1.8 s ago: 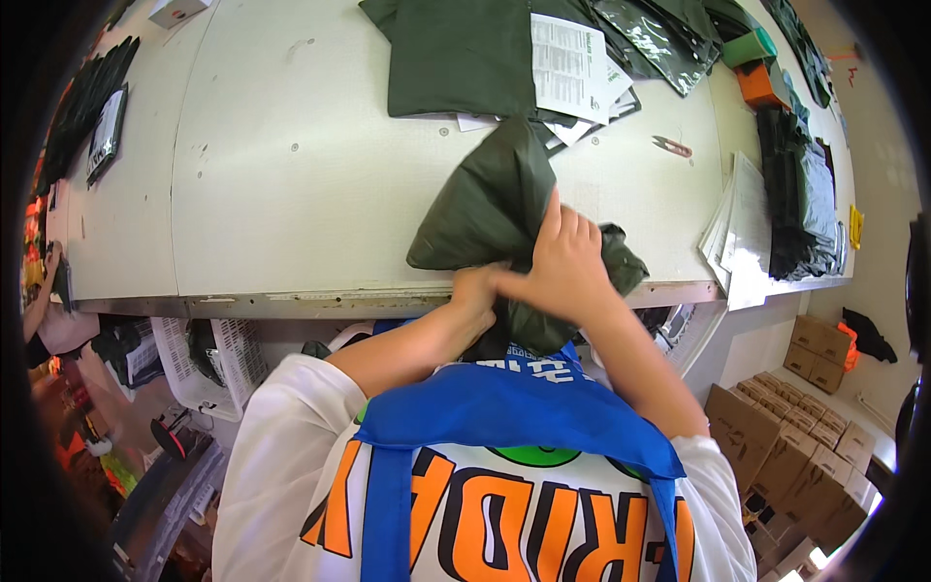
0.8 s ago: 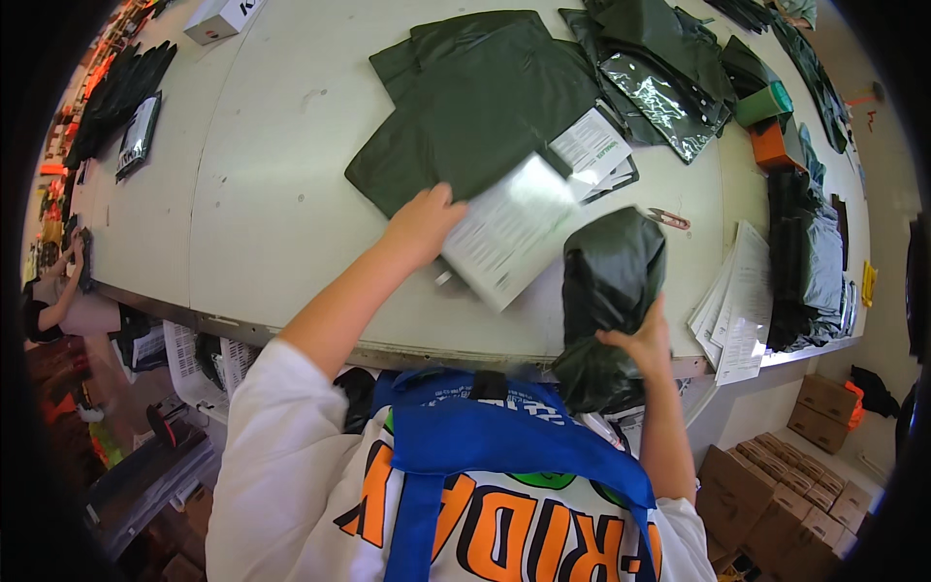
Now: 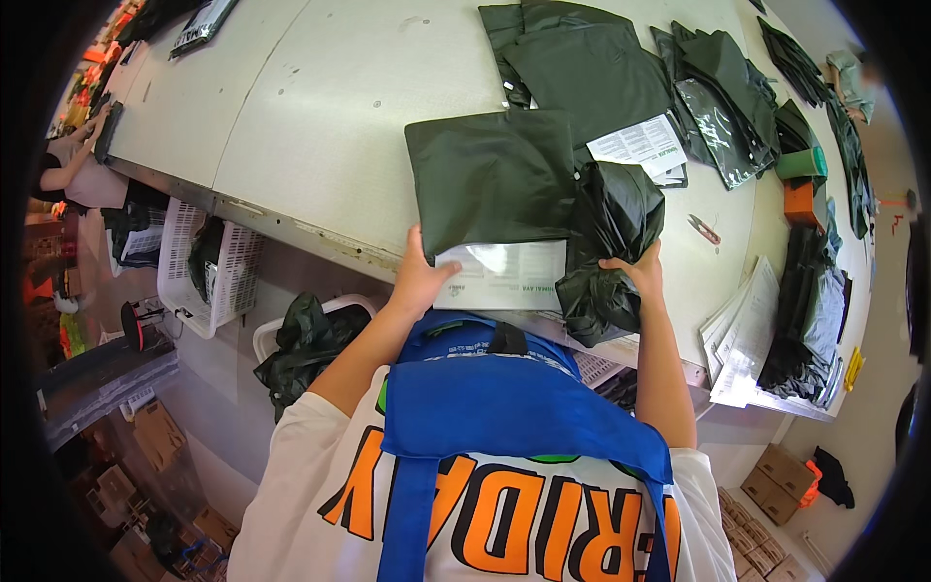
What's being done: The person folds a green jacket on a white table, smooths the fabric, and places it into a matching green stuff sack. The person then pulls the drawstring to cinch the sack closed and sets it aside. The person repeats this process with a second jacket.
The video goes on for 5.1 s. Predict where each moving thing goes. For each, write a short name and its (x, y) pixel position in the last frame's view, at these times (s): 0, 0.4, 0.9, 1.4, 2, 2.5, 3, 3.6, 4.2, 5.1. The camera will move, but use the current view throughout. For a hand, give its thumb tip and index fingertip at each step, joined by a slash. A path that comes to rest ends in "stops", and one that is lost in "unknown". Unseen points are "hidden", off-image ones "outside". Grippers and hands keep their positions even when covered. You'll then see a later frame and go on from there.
folded green jacket: (611, 250) (611, 251) (515, 290) (572, 282) (585, 283) (596, 276) (532, 289) (535, 289) (528, 300) (538, 298)
green storage pouch with clear front: (490, 178) (463, 171) (463, 148) (521, 139) (621, 143) (611, 177) (557, 192) (552, 187) (538, 192) (532, 208)
white printed instruction sheet: (499, 274) (492, 256) (535, 228) hidden hidden hidden hidden hidden hidden hidden
left hand: (457, 264)/(429, 224) (435, 254)/(421, 212) (462, 208)/(483, 191) (525, 259)/(547, 238) (518, 216)/(537, 178) (516, 294)/(540, 257) (522, 278)/(526, 237) (520, 289)/(520, 222) (499, 289)/(492, 228) (489, 299)/(469, 237)
right hand: (603, 263)/(646, 238) (603, 266)/(645, 241) (566, 314)/(548, 245) (569, 256)/(600, 200) (605, 227)/(614, 199) (614, 227)/(612, 214) (565, 239)/(574, 206) (543, 226)/(548, 195) (519, 210)/(529, 167) (569, 276)/(589, 258)

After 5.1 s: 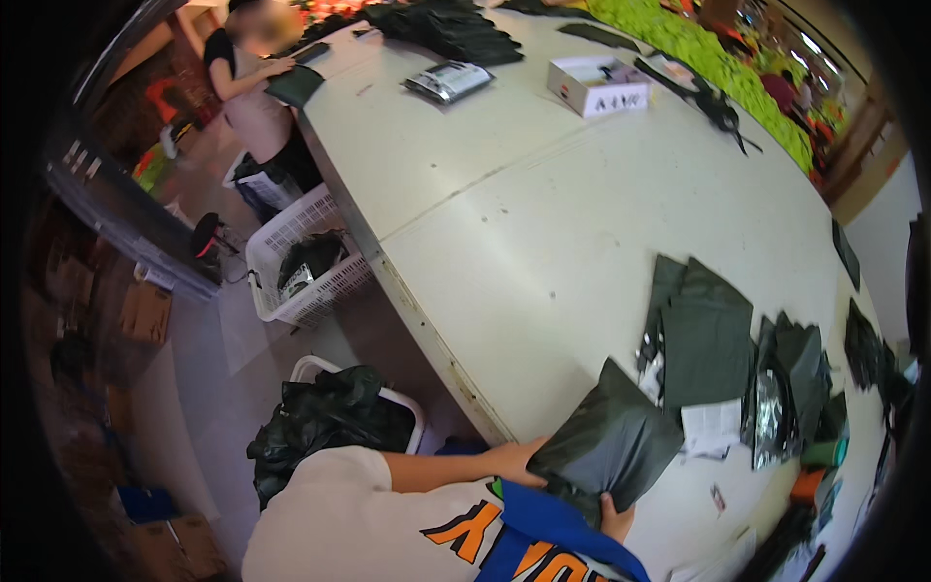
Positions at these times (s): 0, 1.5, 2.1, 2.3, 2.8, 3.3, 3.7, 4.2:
folded green jacket: (575, 499) (585, 455) (583, 450) (581, 454) (588, 447) (588, 443) (585, 448) (604, 459)
green storage pouch with clear front: (611, 436) (602, 487) (617, 480) (615, 484) (615, 479) (608, 477) (602, 483) (608, 489)
red thread snips: (717, 498) (717, 498) (722, 494) (717, 457) (643, 415) (672, 447) (691, 468) (691, 468)
left hand: (546, 486)/(554, 434) (594, 459)/(583, 433) (628, 421)/(632, 389) (636, 412)/(629, 409) (648, 402)/(642, 403) (609, 416)/(594, 392) (599, 446)/(581, 435) (599, 483)/(598, 445)
right hand: (606, 493)/(625, 485) (640, 421)/(638, 417) (718, 502)/(724, 494) (709, 467)/(708, 463) (643, 426)/(644, 417) (668, 439)/(685, 428) (622, 426)/(639, 413) (642, 448)/(646, 431)

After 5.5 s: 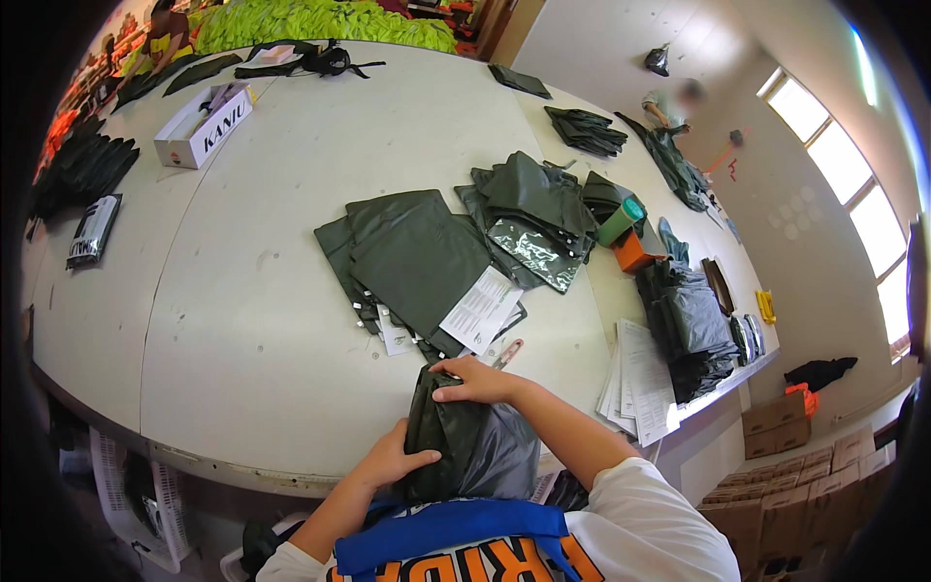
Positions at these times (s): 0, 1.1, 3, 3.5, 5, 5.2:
folded green jacket: (433, 429) (439, 436) (421, 449) (417, 423) (411, 439) (414, 443)
green storage pouch with clear front: (477, 444) (483, 444) (469, 432) (472, 416) (439, 411) (438, 408)
left hand: (433, 446)/(423, 426) (416, 426)/(415, 420) (380, 434)/(376, 428) (382, 405)/(381, 399) (398, 451)/(393, 451) (401, 452)/(396, 452)
right hand: (436, 397)/(432, 372) (451, 390)/(446, 374) (425, 399)/(431, 386) (421, 464)/(403, 443) (430, 453)/(404, 429) (423, 450)/(407, 427)

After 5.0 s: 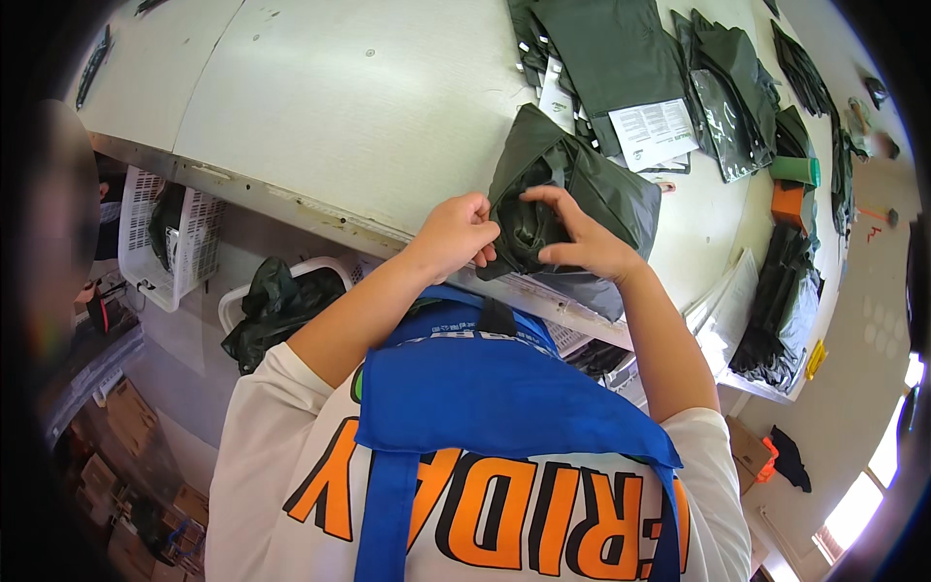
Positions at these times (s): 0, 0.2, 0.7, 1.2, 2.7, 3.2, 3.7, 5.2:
folded green jacket: (524, 226) (524, 232) (508, 203) hidden hidden hidden hidden hidden
green storage pouch with clear front: (575, 211) (575, 207) (565, 202) (557, 198) (549, 189) (532, 192) (520, 215) (523, 226)
left hand: (496, 233)/(490, 230) (502, 236)/(496, 233) (482, 223)/(474, 200) (488, 185)/(478, 181) (525, 230)/(510, 226) (496, 251)/(486, 250) (458, 294)/(446, 289) (489, 237)/(455, 169)
right hand: (535, 254)/(520, 210) (524, 245)/(522, 208) (521, 200)/(540, 171) (519, 206)/(524, 166) (533, 217)/(538, 213) (515, 204)/(522, 200) (494, 195)/(504, 189) (503, 230)/(503, 224)

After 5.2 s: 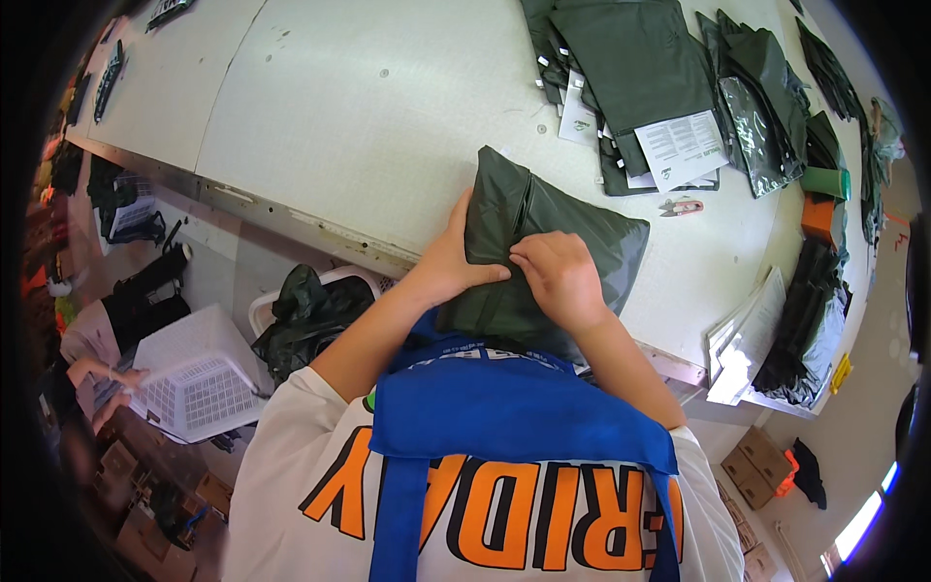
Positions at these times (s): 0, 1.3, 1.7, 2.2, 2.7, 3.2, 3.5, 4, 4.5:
green storage pouch with clear front: (541, 255) (691, 465) hidden hidden hidden hidden hidden hidden hidden
loose green hooded jacket: hidden hidden hidden (318, 334) (305, 333) (275, 263) (199, 64) hidden (419, 126)
left hand: (507, 265)/(474, 193) (586, 417)/(612, 394) (483, 343)/(482, 325) (359, 353)/(328, 368) (347, 378)/(345, 375) (344, 421)/(353, 388) (227, 333)/(225, 285) unknown
right hand: (521, 260)/(520, 255) (690, 495)/(687, 493) (628, 389)/(622, 387) (537, 357)/(541, 346) (373, 323)/(381, 311) (231, 275)/(246, 252) unknown

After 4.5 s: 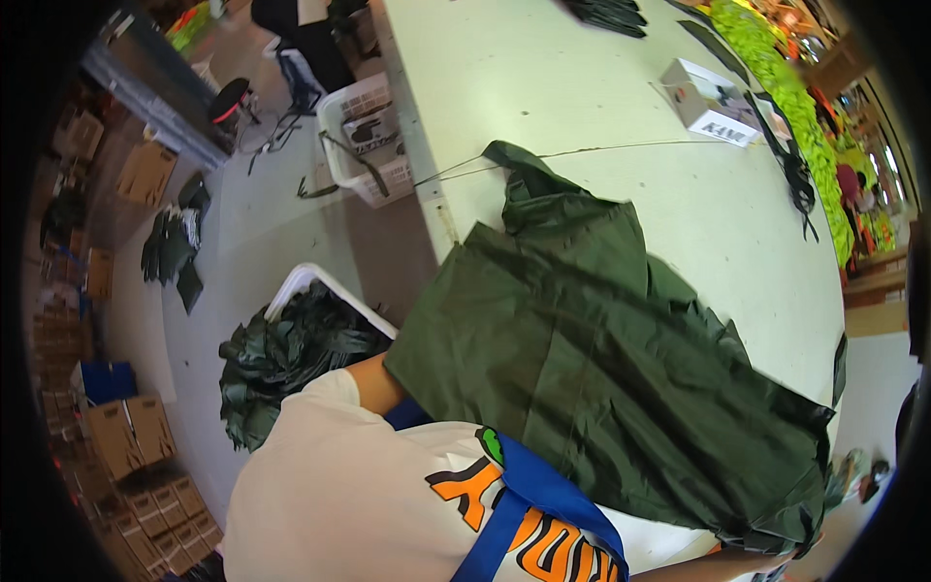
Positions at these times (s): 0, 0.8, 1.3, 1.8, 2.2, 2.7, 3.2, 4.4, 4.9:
loose green hooded jacket: (596, 364) (603, 369) (564, 364) (672, 354) (810, 448) (681, 383) (658, 375) (685, 383) (674, 393)
left hand: (488, 304)/(494, 289) (428, 226)/(430, 225) (401, 251)/(397, 228) (668, 188)/(667, 193) (785, 44)/(782, 63) (589, 371)/(624, 323) (617, 269)/(619, 275) (588, 447)/(599, 449) (628, 448)/(660, 414)
right hand: (800, 526)/(809, 505) (618, 424)/(615, 418) (778, 505)/(775, 482) (825, 542)/(835, 517) (712, 519)/(740, 529) (673, 461)/(694, 467) (720, 450)/(723, 444) (668, 483)/(653, 467) (623, 488)/(637, 480)

